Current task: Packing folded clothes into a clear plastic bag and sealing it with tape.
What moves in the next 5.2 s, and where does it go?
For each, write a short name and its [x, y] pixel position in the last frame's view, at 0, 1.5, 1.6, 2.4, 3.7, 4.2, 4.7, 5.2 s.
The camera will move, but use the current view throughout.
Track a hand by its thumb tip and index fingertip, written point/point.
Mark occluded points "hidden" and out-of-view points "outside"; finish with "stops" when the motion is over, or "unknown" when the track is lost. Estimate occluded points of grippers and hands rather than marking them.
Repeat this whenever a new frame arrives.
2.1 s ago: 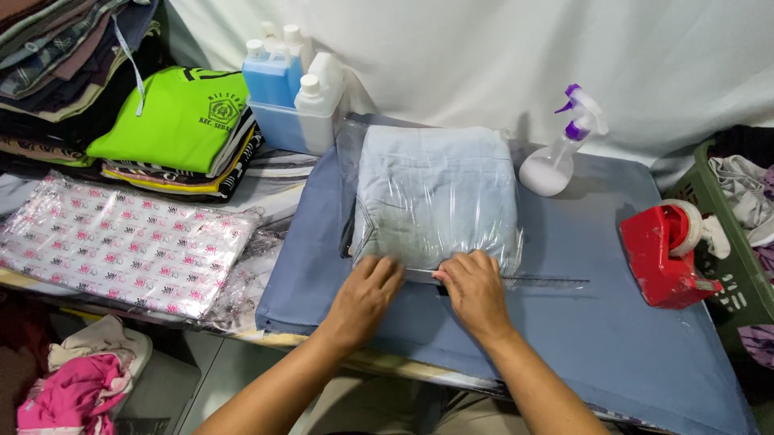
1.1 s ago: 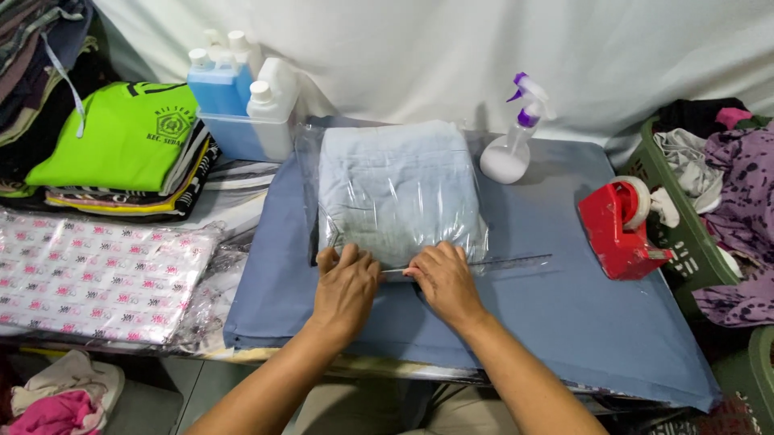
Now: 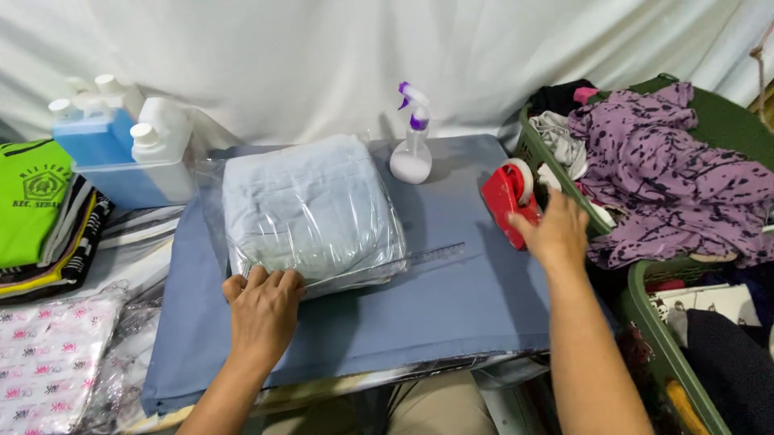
clear plastic ruler: [375, 268] [375, 272] [378, 272] [377, 275] [376, 270] [392, 261] [387, 261] [360, 268]
left hand: [301, 287]/[295, 289] [298, 285]/[294, 289] [299, 284]/[294, 288] [301, 285]/[299, 290] [302, 289]/[300, 292] [302, 286]/[297, 293] [281, 293]/[278, 297] [276, 295]/[271, 288]
right hand: [512, 219]/[554, 187] [538, 219]/[537, 224] [533, 222]/[532, 227] [409, 280]/[417, 269] [364, 243]/[371, 223] [319, 285]/[321, 277] [316, 283]/[321, 276] [352, 244]/[355, 238]

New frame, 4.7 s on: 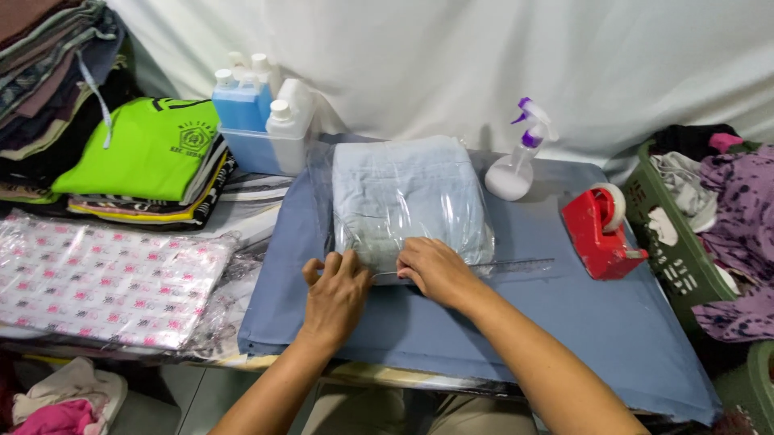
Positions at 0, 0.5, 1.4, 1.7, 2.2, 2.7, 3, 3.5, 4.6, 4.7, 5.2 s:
clear plastic ruler: [472, 269] [441, 271] [444, 269] [445, 272] [449, 275] [423, 278] [404, 278] [441, 277] [444, 269] stops
right hand: [399, 275]/[405, 270] [442, 246]/[445, 241] [639, 244]/[634, 249] [635, 263]/[630, 266] [608, 269]/[606, 275] [436, 292]/[439, 285] [420, 285]/[421, 282] [418, 276]/[424, 242] [620, 232]/[614, 246] [616, 233]/[610, 246] [646, 249]/[640, 251]

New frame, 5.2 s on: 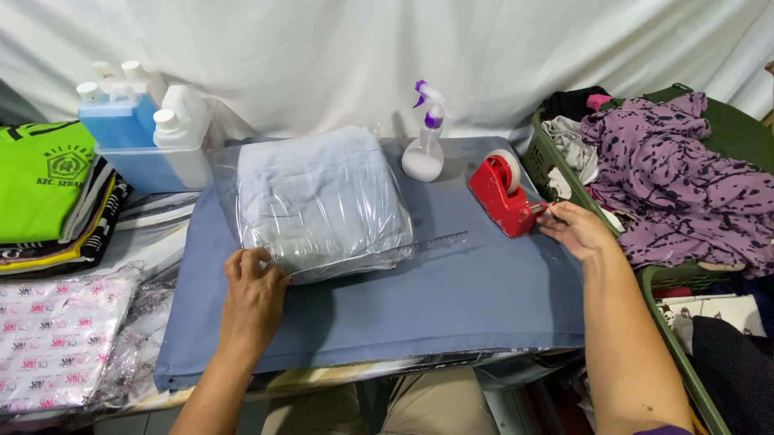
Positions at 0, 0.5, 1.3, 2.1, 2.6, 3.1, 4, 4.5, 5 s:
clear plastic ruler: [374, 256] [374, 258] [413, 260] [370, 265] [389, 260] [360, 271] [396, 263] [390, 265] [398, 266]
right hand: [552, 205]/[548, 208] [544, 218]/[543, 223] [330, 303]/[336, 290] [325, 266]/[326, 250] [322, 280]/[327, 274] [338, 246]/[339, 245] [330, 282]/[326, 274] [317, 277]/[315, 261] [324, 279]/[327, 239]

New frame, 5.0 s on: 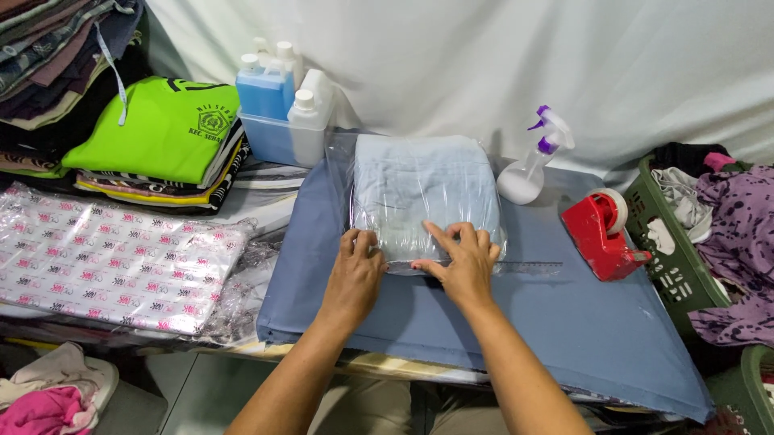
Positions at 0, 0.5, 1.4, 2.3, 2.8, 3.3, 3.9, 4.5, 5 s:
clear plastic ruler: [490, 268] [485, 267] [488, 264] [476, 261] [466, 259] [467, 261] [468, 263] [472, 264] [436, 265]
right hand: [414, 265]/[425, 228] [408, 245]/[430, 219] [403, 274]/[413, 232] [409, 255]/[410, 250] [629, 231]/[621, 232] [631, 232]/[627, 238] [639, 260]/[637, 262] [585, 264]/[584, 271] [452, 284]/[461, 274]

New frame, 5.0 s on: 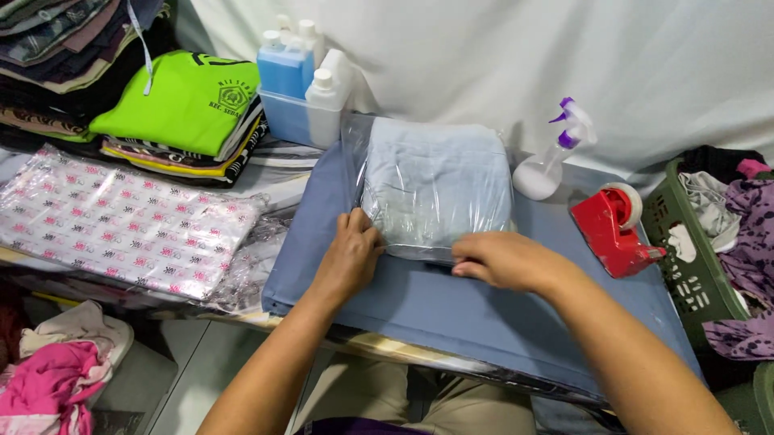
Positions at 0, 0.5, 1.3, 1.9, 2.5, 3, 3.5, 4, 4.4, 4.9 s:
clear plastic bag of folded clothes: [435, 190] [434, 190] [435, 193] [441, 195] [445, 194] [442, 198] [434, 206] [422, 214] [421, 219] [434, 204]
clear plastic ruler: [441, 254] [499, 260] [443, 255] [465, 260] [491, 268] [512, 274] [511, 162] [471, 140] [496, 190] [483, 245]
left hand: [379, 251]/[375, 242] [378, 252]/[373, 246] [378, 252]/[374, 247] [383, 259]/[380, 249] [382, 255]/[382, 249] [383, 254]/[380, 251] [394, 278]/[393, 252] [405, 297]/[387, 254] [418, 300]/[399, 257] [367, 230]/[360, 190]
right hand: [456, 273]/[466, 264] [399, 246]/[405, 245] [408, 255]/[416, 223] [516, 269]/[526, 258] [556, 276]/[556, 271] [540, 282]/[539, 275] [532, 192]/[528, 191] [481, 153]/[482, 156] [504, 204]/[520, 207] [495, 263]/[486, 278]

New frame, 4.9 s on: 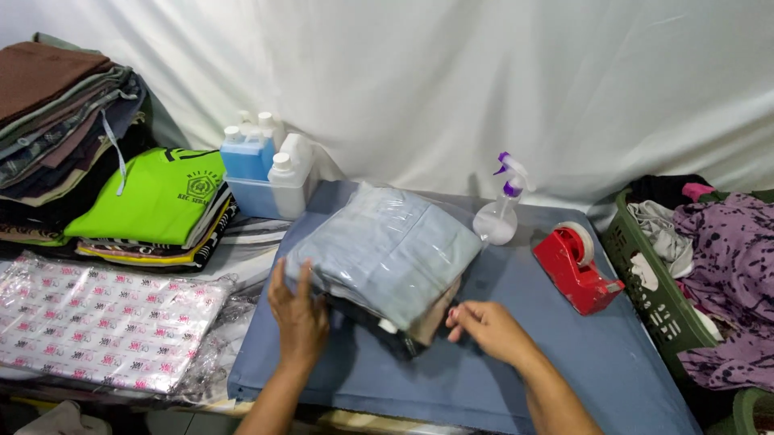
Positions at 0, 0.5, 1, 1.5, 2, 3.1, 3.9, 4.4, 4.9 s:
clear plastic bag of folded clothes: [385, 262] [380, 248] [393, 244] [396, 244] [397, 247] [397, 247] [385, 245] stops
clear plastic ruler: [441, 296] [459, 224] [490, 265] [511, 270] [440, 365] [421, 356] [572, 390] [565, 383] [565, 381]
left hand: [321, 298]/[307, 260] [360, 284]/[319, 252] [347, 309]/[316, 259] [313, 302]/[308, 298] [305, 310]/[310, 303] [307, 325]/[312, 305] [487, 289]/[488, 283] [484, 283]/[485, 284] [482, 292]/[480, 288]
right hand: [455, 314]/[451, 330] [460, 235]/[466, 248] [490, 290]/[497, 289] [504, 296]/[527, 275] [374, 349]/[362, 325] [358, 341]/[352, 322] [496, 333]/[515, 336] [497, 316]/[513, 319] [495, 314]/[512, 320]

